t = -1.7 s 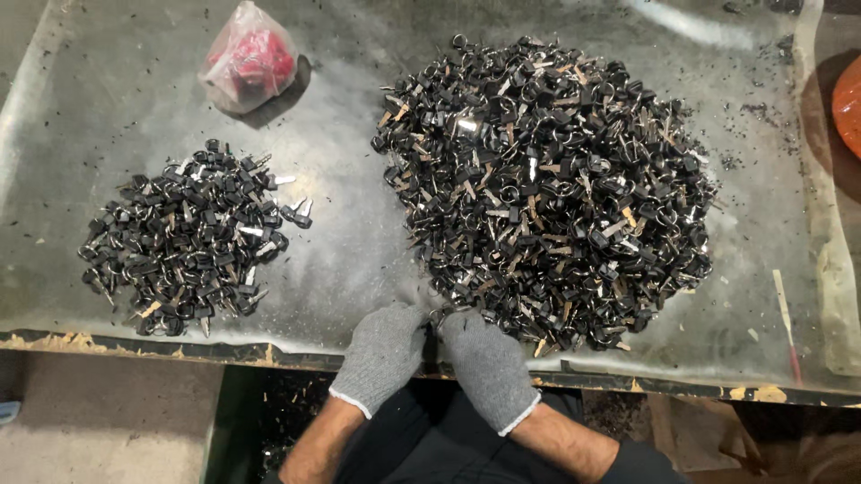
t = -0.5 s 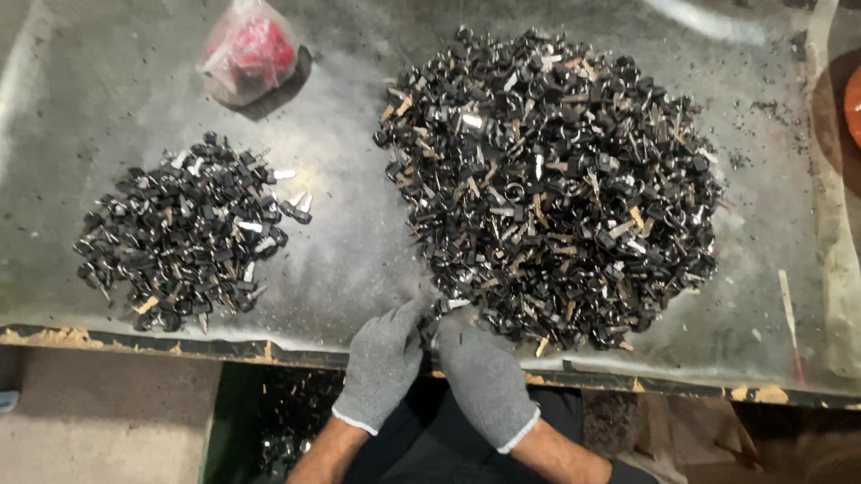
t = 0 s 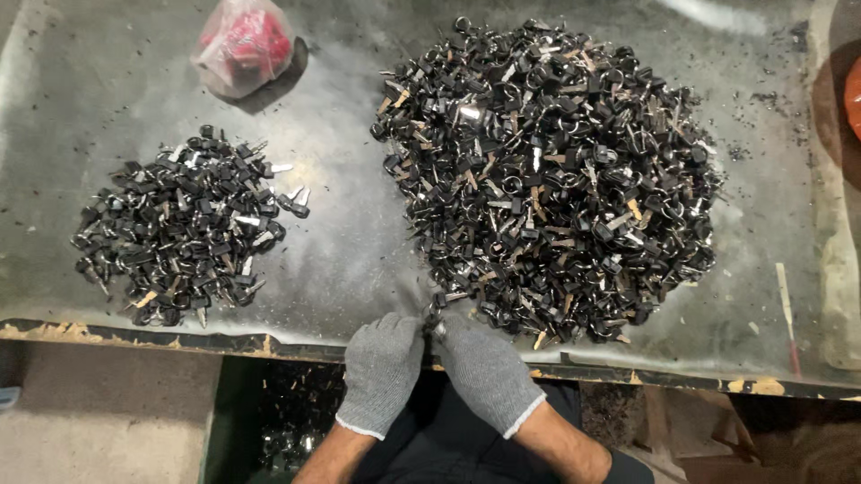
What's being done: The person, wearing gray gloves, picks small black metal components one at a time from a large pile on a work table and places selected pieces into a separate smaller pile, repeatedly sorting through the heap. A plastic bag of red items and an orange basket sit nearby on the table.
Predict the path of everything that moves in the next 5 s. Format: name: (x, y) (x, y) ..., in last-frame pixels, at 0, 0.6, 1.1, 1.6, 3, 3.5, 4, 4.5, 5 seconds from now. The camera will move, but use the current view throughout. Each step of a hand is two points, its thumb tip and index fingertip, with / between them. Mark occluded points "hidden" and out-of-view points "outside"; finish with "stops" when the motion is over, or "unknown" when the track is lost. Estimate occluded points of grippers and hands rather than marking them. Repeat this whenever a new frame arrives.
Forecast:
small metal hand tool: (440, 332) (461, 313) (451, 333) (441, 319) (442, 337) (447, 326) stops
black-headed keys on a ring: (435, 316) (430, 312) (437, 315) (435, 299) (440, 315) (442, 314) (259, 271) stops
left hand: (419, 332)/(416, 324) (394, 330)/(386, 321) (430, 318)/(423, 281) (422, 325)/(424, 312) (422, 335)/(414, 330) (425, 335)/(422, 334) (449, 277)/(442, 263) (429, 319)/(430, 307) (433, 299)/(418, 274)
right hand: (449, 343)/(455, 330) (455, 328)/(468, 317) (449, 353)/(455, 314) (445, 333)/(455, 318) (460, 343)/(463, 327) (450, 339)/(463, 320) (453, 340)/(463, 312) (451, 349)/(448, 330) (447, 348)/(451, 313)

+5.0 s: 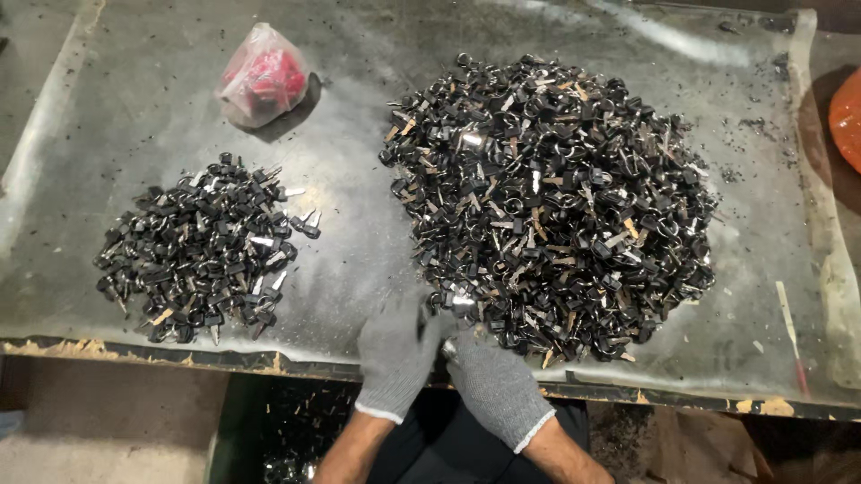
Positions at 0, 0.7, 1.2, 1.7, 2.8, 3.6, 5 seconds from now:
small metal hand tool: (449, 348) (454, 348) (443, 337) (449, 337) (450, 334) (456, 330) (456, 348)
left hand: (439, 319)/(424, 294) (421, 340)/(426, 321) (429, 341)/(430, 334) (431, 340)/(435, 329) (427, 341)/(427, 317) (426, 340)/(432, 328) (429, 351)/(419, 346)
right hand: (453, 368)/(456, 333) (453, 361)/(457, 337) (458, 352)/(461, 343) (458, 349)/(468, 346) (453, 349)/(463, 341) (452, 344)/(464, 334) (457, 364)/(466, 355)

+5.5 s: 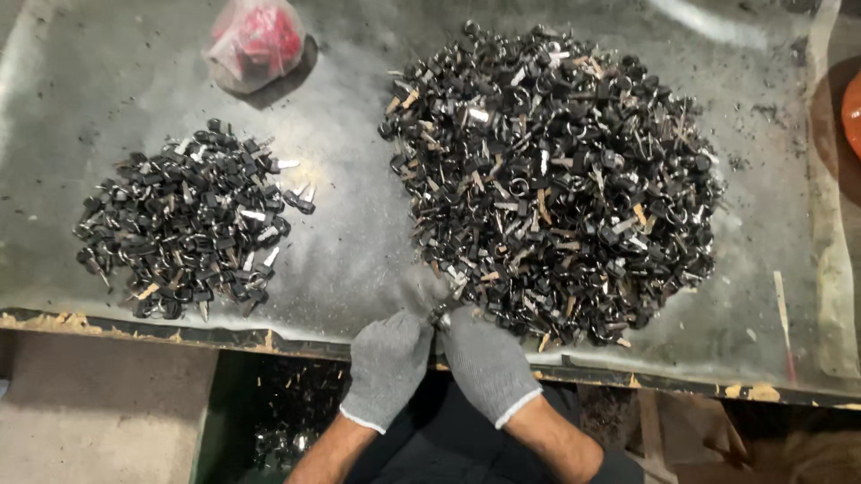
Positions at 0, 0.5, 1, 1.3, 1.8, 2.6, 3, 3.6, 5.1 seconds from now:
small metal hand tool: (445, 320) (451, 334) (451, 342) (433, 347) (447, 321) (456, 323) (453, 316) (439, 322) (444, 331)
black-headed keys on a ring: (441, 312) (440, 321) (439, 319) (451, 315) (442, 311) (442, 309) (440, 306) (440, 308) (289, 230)
left hand: (426, 328)/(417, 334) (422, 334)/(415, 334) (424, 348)/(412, 348) (437, 309)/(449, 283) (422, 329)/(427, 310) (417, 331)/(426, 311) (425, 328)/(428, 313) (419, 329)/(433, 303) (449, 297)/(454, 275)
right hand: (454, 330)/(461, 321) (457, 343)/(464, 331) (454, 356)/(457, 310) (438, 361)/(454, 348) (443, 338)/(458, 330) (456, 333)/(468, 317) (448, 331)/(459, 322) (452, 332)/(457, 309) (449, 351)/(455, 331)

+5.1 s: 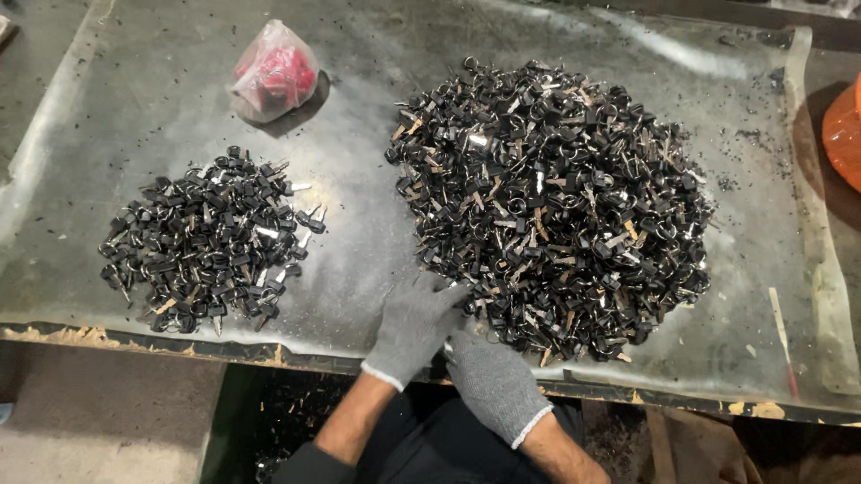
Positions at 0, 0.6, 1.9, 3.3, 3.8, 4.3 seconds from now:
small metal hand tool: (448, 350) (456, 346) (461, 335) (446, 342) (451, 340) (452, 334)
left hand: (453, 314)/(457, 294) (433, 342)/(420, 320) (432, 339)/(427, 322) (424, 344)/(440, 315) (426, 342)/(424, 334) (433, 344)/(428, 344)
right hand: (453, 369)/(459, 349) (453, 359)/(466, 340) (459, 342)/(471, 338) (460, 353)/(465, 337) (451, 356)/(470, 342) (449, 354)/(462, 318)

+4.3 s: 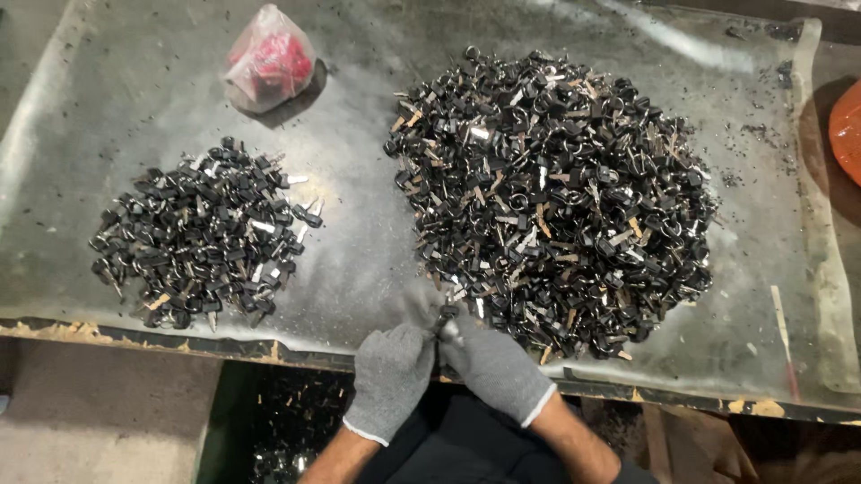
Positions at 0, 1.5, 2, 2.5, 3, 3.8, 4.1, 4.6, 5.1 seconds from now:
black-headed keys on a ring: (445, 313) (281, 270) stops
black-headed keys on a ring: hidden (454, 316) (447, 315) (450, 314) (442, 313) (444, 326) (447, 325) (446, 327) (336, 280)
left hand: (432, 339)/(427, 340) (446, 328)/(445, 317) (431, 331)/(433, 322) (434, 332)/(434, 325) (422, 328)/(428, 295) (429, 346)/(425, 343) (431, 342)/(426, 346) (433, 345)/(427, 345) (410, 295)/(402, 283)
right hand: (447, 350)/(461, 313) (470, 364)/(473, 350) (457, 345)/(464, 340) (456, 336)/(464, 332) (459, 341)/(464, 324) (459, 348)/(466, 346) (467, 348)/(473, 338) (461, 346)/(471, 327) (456, 349)/(473, 340)

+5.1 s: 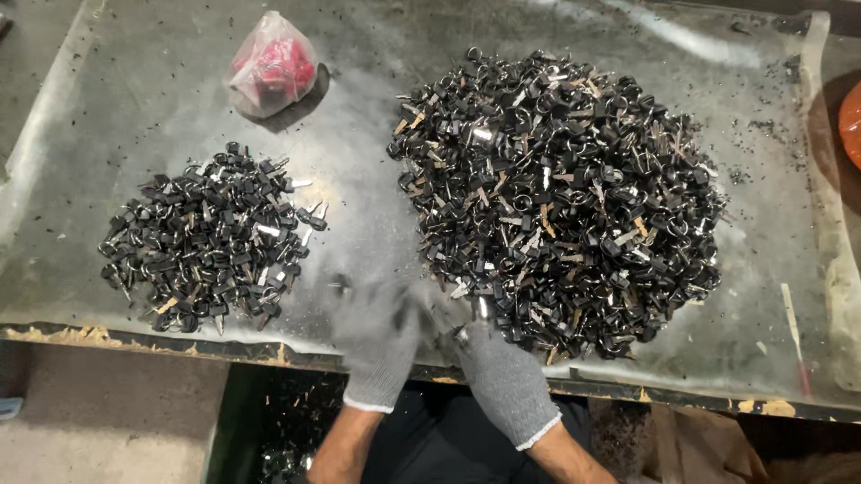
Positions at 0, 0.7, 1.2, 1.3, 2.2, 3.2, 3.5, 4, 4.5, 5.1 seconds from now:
small metal hand tool: (463, 335) (450, 357) (460, 342) (455, 335) (452, 337) (453, 324) (446, 338) (457, 343) (454, 335) (445, 371)
black-headed keys on a ring: (340, 282) (296, 281) stops
left hand: (414, 297)/(407, 285) (450, 332)/(438, 291) (430, 340)/(431, 323) (428, 342)/(429, 324) (430, 343)/(435, 326) (432, 343)/(436, 324) (424, 348)/(437, 320) (430, 344)/(423, 340) (433, 347)/(425, 350) (445, 341)/(461, 327)
right hand: (461, 350)/(478, 340) (461, 380)/(467, 362) (454, 357)/(463, 339) (446, 355)/(455, 330) (459, 352)/(469, 338) (458, 342)/(467, 335) (460, 351)/(462, 341) (460, 362)/(462, 349) (461, 350)/(474, 348) (451, 391)/(461, 371)

